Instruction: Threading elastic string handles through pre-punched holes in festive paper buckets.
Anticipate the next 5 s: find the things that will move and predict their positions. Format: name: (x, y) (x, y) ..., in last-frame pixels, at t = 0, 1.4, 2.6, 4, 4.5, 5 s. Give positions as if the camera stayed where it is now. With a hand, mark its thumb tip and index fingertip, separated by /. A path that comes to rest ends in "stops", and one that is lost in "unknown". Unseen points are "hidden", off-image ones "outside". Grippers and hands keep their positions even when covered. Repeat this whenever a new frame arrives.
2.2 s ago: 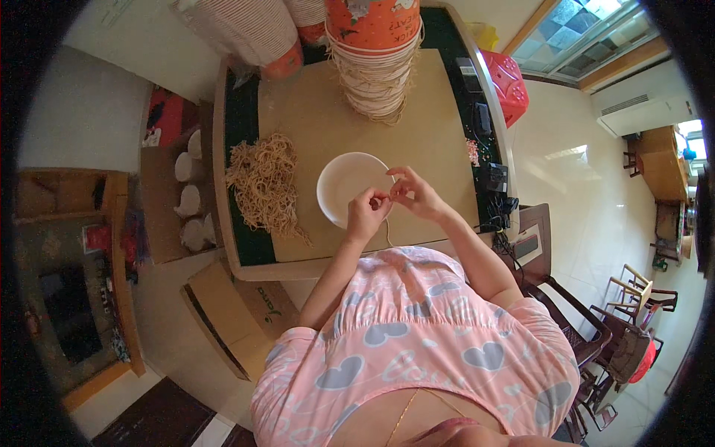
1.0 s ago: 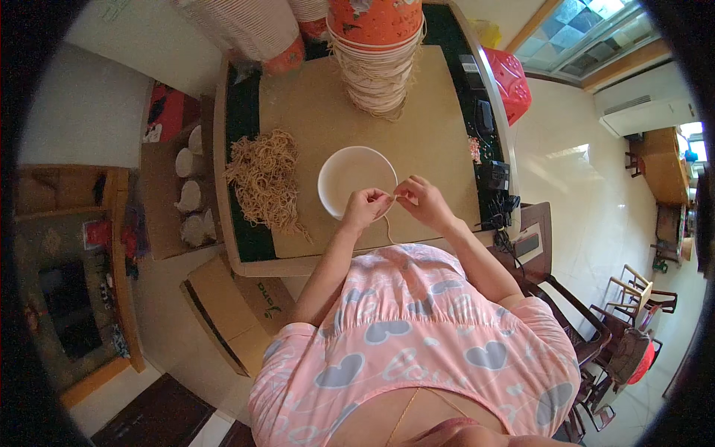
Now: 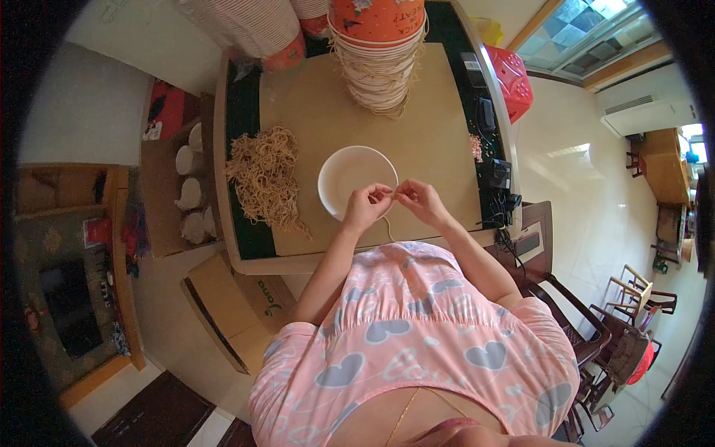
tan elastic string: (388, 220) (384, 223) (383, 224) (383, 224) (380, 223) (376, 231)
left hand: (390, 196)/(389, 194) (394, 201)/(392, 197) (394, 195)/(392, 194) (392, 196)/(391, 194) (388, 191)/(388, 192) (389, 205)/(395, 210)
right hand: (398, 195)/(397, 196) (403, 197)/(403, 193) (416, 193)/(421, 194) (409, 199)/(411, 194) (412, 194)/(416, 194) (402, 201)/(405, 199)

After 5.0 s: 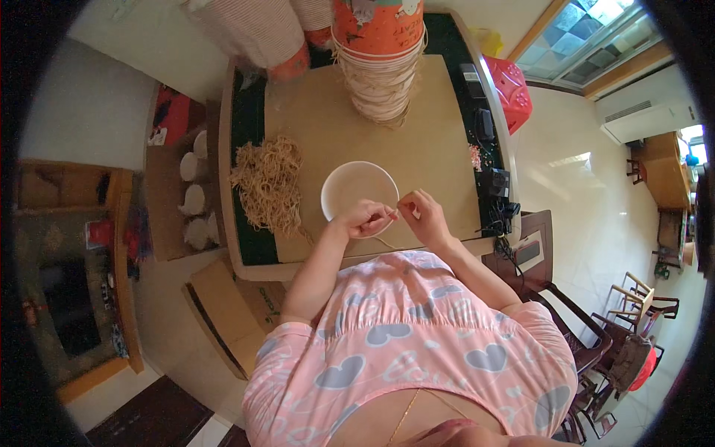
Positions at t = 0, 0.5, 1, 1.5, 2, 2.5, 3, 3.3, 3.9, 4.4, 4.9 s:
orange paper bucket with white interior: (360, 198) (363, 218) (360, 217) (360, 218) (359, 220) (358, 220) (358, 221) (356, 222) (357, 222) (357, 222) (366, 219)
tan elastic string: (377, 237) (392, 212) (392, 229) (395, 229) (394, 230) (394, 231) (392, 232) (383, 238) (381, 239) (379, 240) (396, 214)
left hand: (390, 213)/(395, 217) (391, 201)/(395, 205) (386, 201)/(383, 200) (384, 200)/(383, 199) (382, 200)/(382, 200) (383, 199)/(382, 198) (381, 197)/(381, 199) (378, 198)/(379, 199) (378, 199)/(380, 201) (376, 198)/(377, 199) (392, 206)/(393, 207)
right hand: (402, 208)/(405, 206) (397, 216)/(397, 211) (393, 195)/(395, 192) (391, 201)/(389, 198) (391, 201)/(391, 200) (390, 199)/(390, 200) (389, 200)/(388, 200) (388, 201)/(388, 201) (388, 200)/(387, 201) (386, 203)/(385, 199) (403, 210)/(404, 207)

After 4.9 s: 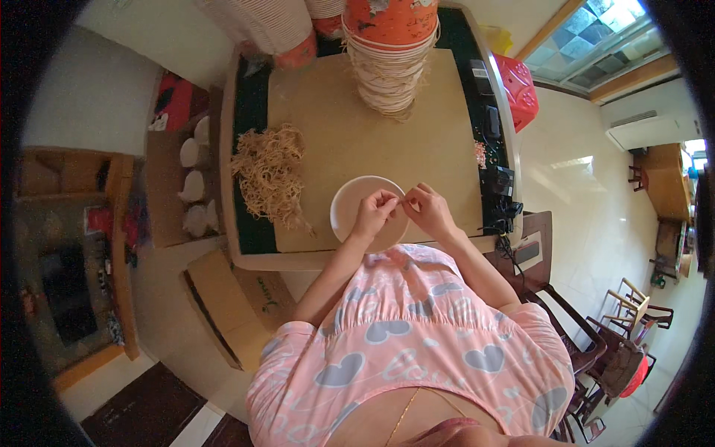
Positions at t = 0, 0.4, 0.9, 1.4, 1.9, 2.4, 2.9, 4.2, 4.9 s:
orange paper bucket with white interior: (369, 212) (366, 209) (369, 206) (369, 204) (369, 204) (368, 209) (367, 207) (391, 183) (390, 174)
tan elastic string: (399, 208) (391, 209) (387, 209) (390, 207) (391, 206) (389, 205) (401, 217) (375, 166) (397, 212)
left hand: (395, 199)/(396, 201) (386, 201)/(389, 203) (382, 200)/(383, 203) (384, 198)/(386, 201) (385, 198)/(386, 202) (382, 195)/(383, 201) (390, 203)/(389, 208) (366, 178)/(371, 180) (363, 203)/(365, 206)
right hand: (406, 204)/(408, 201) (399, 208)/(397, 203) (396, 206)/(393, 203) (398, 204)/(397, 199) (398, 204)/(399, 201) (396, 204)/(400, 202) (405, 197)/(404, 194) (392, 147)/(392, 144) (432, 192)/(424, 195)

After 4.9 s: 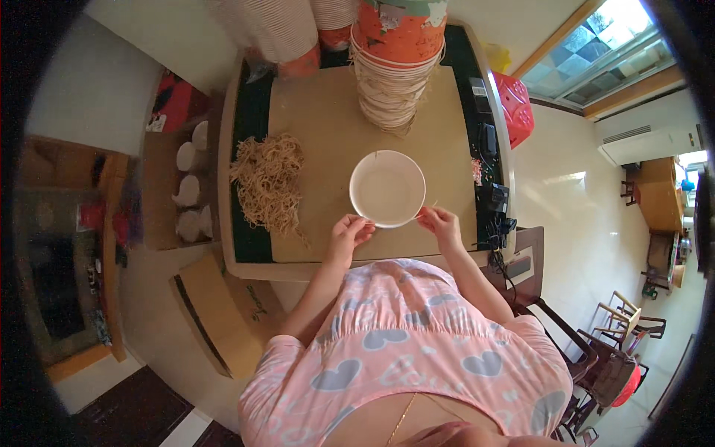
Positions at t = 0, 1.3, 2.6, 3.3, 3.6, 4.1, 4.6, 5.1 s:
orange paper bucket with white interior: (388, 189) (372, 183) (391, 170) (384, 175) (383, 179) (388, 187) (401, 199) (403, 204)
tan elastic string: (393, 227) (381, 194) (417, 188) (407, 194) (412, 196) (420, 208) stops
left hand: (361, 217)/(363, 220) (381, 196)/(380, 191) (416, 189)/(415, 181) (407, 196)/(410, 189) (413, 198)/(417, 191) (414, 197)/(414, 197) (414, 204)/(416, 206) (412, 204)/(412, 210)
right hand: (428, 208)/(420, 210) (397, 201)/(396, 204) (427, 187)/(426, 189) (416, 194)/(417, 195) (416, 195)/(416, 194) (423, 205)/(421, 212) (430, 214)/(427, 208) (435, 218)/(437, 212)

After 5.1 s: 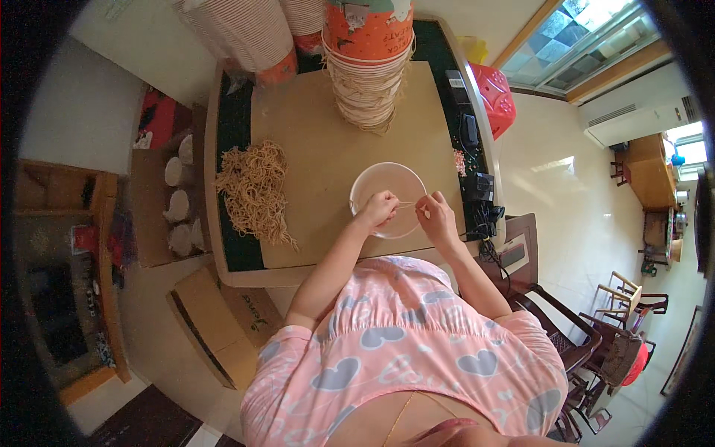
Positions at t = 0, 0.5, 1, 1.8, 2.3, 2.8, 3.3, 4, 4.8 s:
orange paper bucket with white interior: (388, 200) (387, 199) (387, 199) (385, 208) (383, 215) (385, 220) (374, 214) (381, 232) (365, 203)
tan elastic string: (407, 206) (404, 209) (409, 215) (413, 211) (411, 209) (414, 213) (402, 214) (409, 217) (392, 200)
left hand: (397, 200)/(397, 205) (398, 206)/(400, 209) (412, 197)/(416, 206) (410, 213)/(409, 215) (407, 194)/(414, 196) (408, 209)/(413, 216) (399, 208)/(399, 217) (406, 211)/(405, 221) (391, 180)/(392, 189)
right hand: (420, 211)/(422, 205) (414, 209)/(413, 206) (414, 220)/(415, 216) (419, 218)/(419, 214) (420, 214)/(420, 210) (419, 218)/(420, 215) (408, 218)/(409, 215) (412, 231)/(413, 227) (399, 208)/(402, 207)

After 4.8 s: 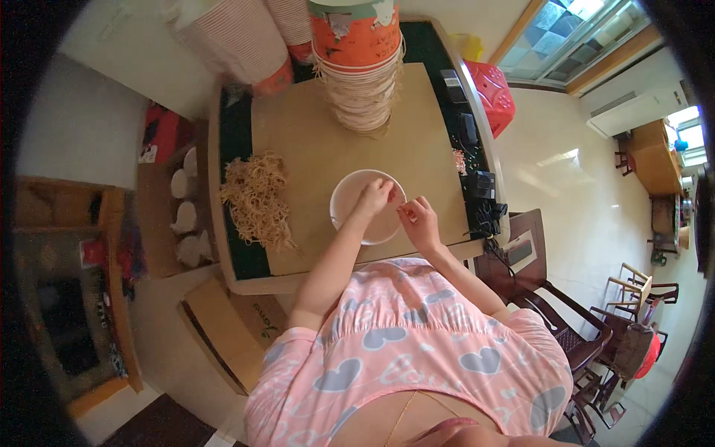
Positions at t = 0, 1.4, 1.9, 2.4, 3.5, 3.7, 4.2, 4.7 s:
orange paper bucket with white interior: (368, 207) (365, 215) (363, 218) (357, 222) (354, 225) (354, 225) (351, 225) (349, 218)
tan elastic string: (394, 202) (396, 201) (395, 201) (391, 204) (388, 208) (386, 209) (372, 213) (371, 212)
left hand: (393, 183)/(394, 192) (397, 203)/(397, 202) (394, 206)/(391, 205) (389, 205)/(387, 205) (385, 212)/(383, 211) (383, 211)/(381, 209) (369, 213)/(369, 213) (363, 211)/(365, 211)
right hand: (401, 210)/(404, 209) (405, 200)/(406, 196) (400, 198)/(401, 190) (396, 206)/(399, 184) (392, 209)/(397, 184) (389, 213)/(392, 190) (382, 217)/(380, 211) (382, 214)/(380, 207)

